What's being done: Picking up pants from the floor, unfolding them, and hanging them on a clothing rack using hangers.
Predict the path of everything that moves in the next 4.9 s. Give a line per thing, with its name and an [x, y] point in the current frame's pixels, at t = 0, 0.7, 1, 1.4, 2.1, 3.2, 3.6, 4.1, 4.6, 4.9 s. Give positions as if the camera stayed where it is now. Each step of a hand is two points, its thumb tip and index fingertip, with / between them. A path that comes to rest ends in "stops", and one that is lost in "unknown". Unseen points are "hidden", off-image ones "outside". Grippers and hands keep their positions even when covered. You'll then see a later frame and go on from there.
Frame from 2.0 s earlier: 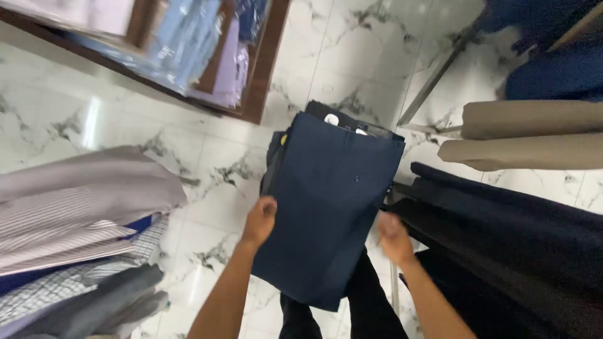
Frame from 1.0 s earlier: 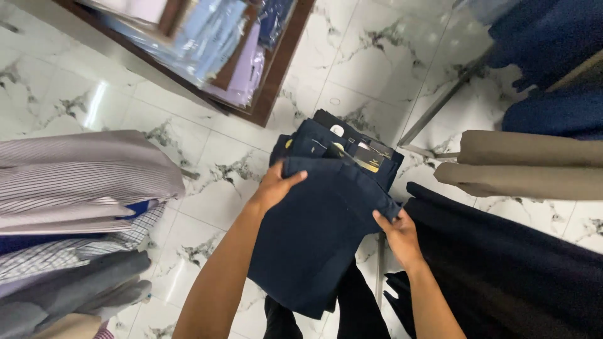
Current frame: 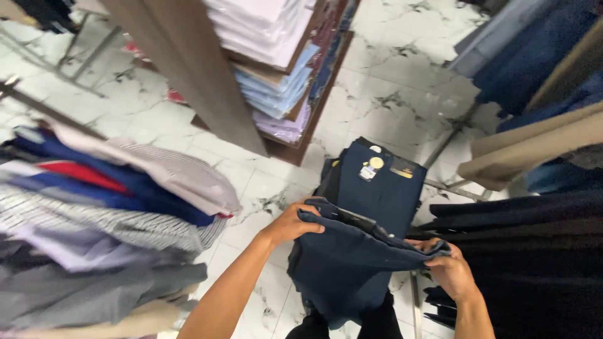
navy blue trousers: [351, 259] outside outside outside outside outside outside outside outside outside
left hand: [326, 227]/[322, 225] [298, 336]/[296, 306] outside outside outside outside outside outside outside outside
right hand: [425, 263]/[427, 253] [423, 321]/[422, 310] outside outside outside outside outside outside outside outside

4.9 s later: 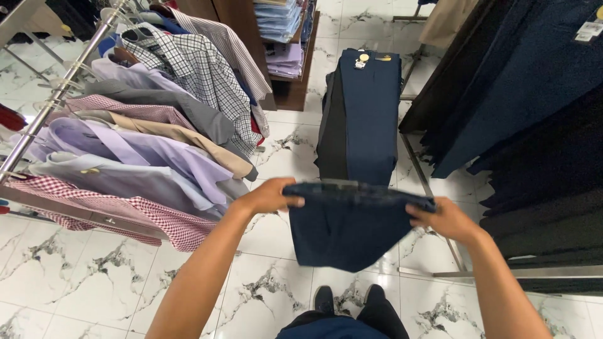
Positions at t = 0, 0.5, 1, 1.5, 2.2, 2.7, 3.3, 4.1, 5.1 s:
navy blue trousers: [349, 221] [349, 222] [368, 159] [399, 131] [394, 131] [392, 120] [438, 80] [534, 80] [571, 50]
left hand: [304, 203]/[298, 198] [303, 207]/[302, 199] [334, 139]/[326, 143] [363, 109]/[354, 106] [357, 111]/[336, 115] [351, 90]/[350, 93] [405, 58]/[404, 70] [506, 55]/[498, 66] [548, 27]/[537, 41]
right hand: [410, 212]/[409, 211] [398, 213]/[397, 214] [431, 144]/[427, 142] [459, 107]/[457, 103] [452, 104]/[448, 99] [441, 113]/[439, 120] [504, 98]/[512, 96] outside outside

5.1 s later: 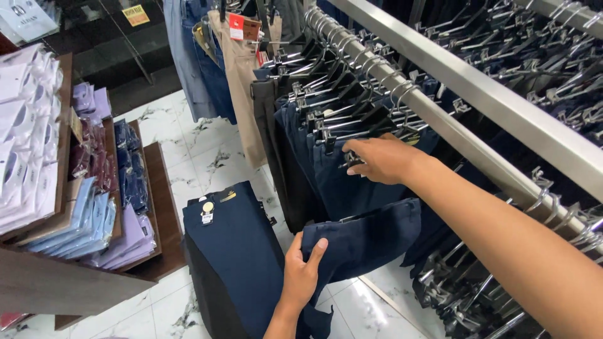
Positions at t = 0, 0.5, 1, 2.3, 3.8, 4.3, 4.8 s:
navy blue trousers: [360, 245] [362, 246] [333, 263] outside outside outside outside
metal clip hanger: [403, 149] [396, 143] [360, 180] outside outside outside outside
left hand: [323, 238]/[326, 234] [322, 237]/[325, 237] [291, 259]/[295, 263] outside outside outside outside
right hand: [350, 171]/[346, 152] [336, 160]/[335, 146] [293, 218]/[292, 201] outside outside outside outside

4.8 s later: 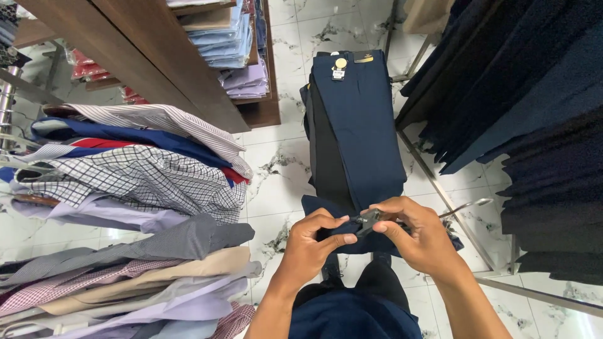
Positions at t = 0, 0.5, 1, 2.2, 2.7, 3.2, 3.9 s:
navy blue trousers: [372, 241] [373, 242] [384, 234] [343, 220] [339, 220] [362, 226] [373, 251]
metal clip hanger: [419, 226] [419, 221] [412, 202] [336, 185] [329, 191] [326, 200] [336, 218]
left hand: [354, 238]/[351, 228] [355, 232]/[343, 236] [369, 222]/[364, 210] [268, 199]/[277, 187] [261, 198]/[271, 189] [370, 218]/[369, 191] [394, 217]/[394, 199]
right hand: [376, 224]/[370, 210] [369, 215]/[368, 211] [364, 206]/[357, 190] [424, 198]/[415, 198] [403, 206]/[400, 205] [386, 217]/[387, 210] [407, 251]/[413, 225]

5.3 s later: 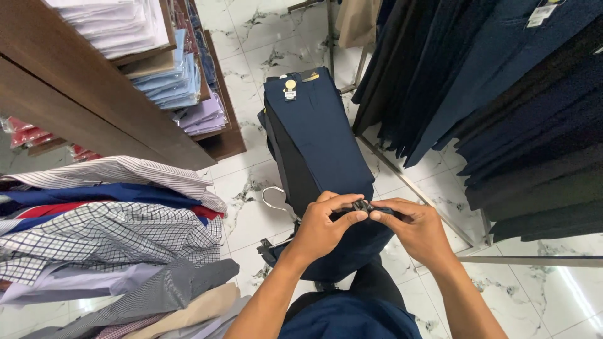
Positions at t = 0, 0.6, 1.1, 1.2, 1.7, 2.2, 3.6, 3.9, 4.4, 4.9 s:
navy blue trousers: [347, 250] [351, 215] [382, 207] [386, 207] [358, 232] [356, 225] [365, 220] [358, 211] [336, 219] [353, 236]
metal clip hanger: [301, 224] [328, 189] [377, 173] [388, 169] [414, 215] [416, 215] [390, 199] [369, 187] [322, 192] [317, 198]
left hand: [364, 214]/[361, 195] [301, 206]/[299, 202] [306, 197]/[309, 190] [319, 197]/[317, 188] [343, 213]/[337, 207] [341, 211]/[344, 208] [337, 210]/[329, 198] [304, 200]/[302, 193] [265, 203]/[264, 200] [366, 202]/[370, 179]
right hand: [372, 215]/[371, 203] [395, 206]/[404, 188] [464, 184]/[467, 170] [472, 179]/[499, 160] [356, 197]/[343, 186] [356, 204]/[351, 210] [387, 196]/[388, 185] [455, 193]/[432, 180] [413, 197]/[407, 200] [382, 203]/[383, 200]

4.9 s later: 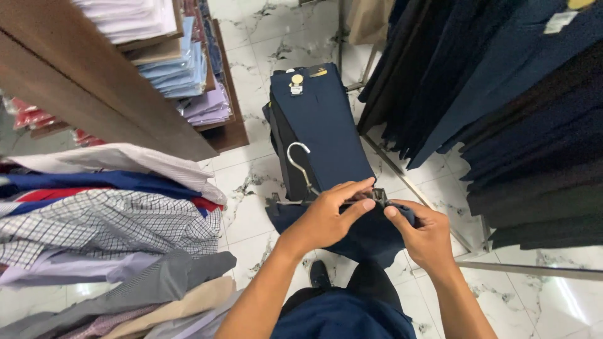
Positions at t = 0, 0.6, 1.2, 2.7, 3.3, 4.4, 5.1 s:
navy blue trousers: [353, 237] [352, 243] [344, 243] [394, 208] [367, 220] [417, 218] [465, 200]
metal clip hanger: [318, 197] [311, 211] [302, 208] [412, 176] [422, 207] [441, 202] [489, 186]
left hand: [369, 204]/[374, 181] [379, 214]/[379, 199] [376, 206]/[375, 193] [332, 185]/[335, 183] [349, 200]/[349, 196] [385, 223]/[375, 199] [433, 186]/[420, 179]
right hand: [385, 206]/[386, 202] [395, 220]/[392, 210] [392, 211]/[388, 203] [492, 199]/[516, 180] [372, 189]/[361, 175] [380, 198]/[374, 185] [489, 183]/[489, 171]

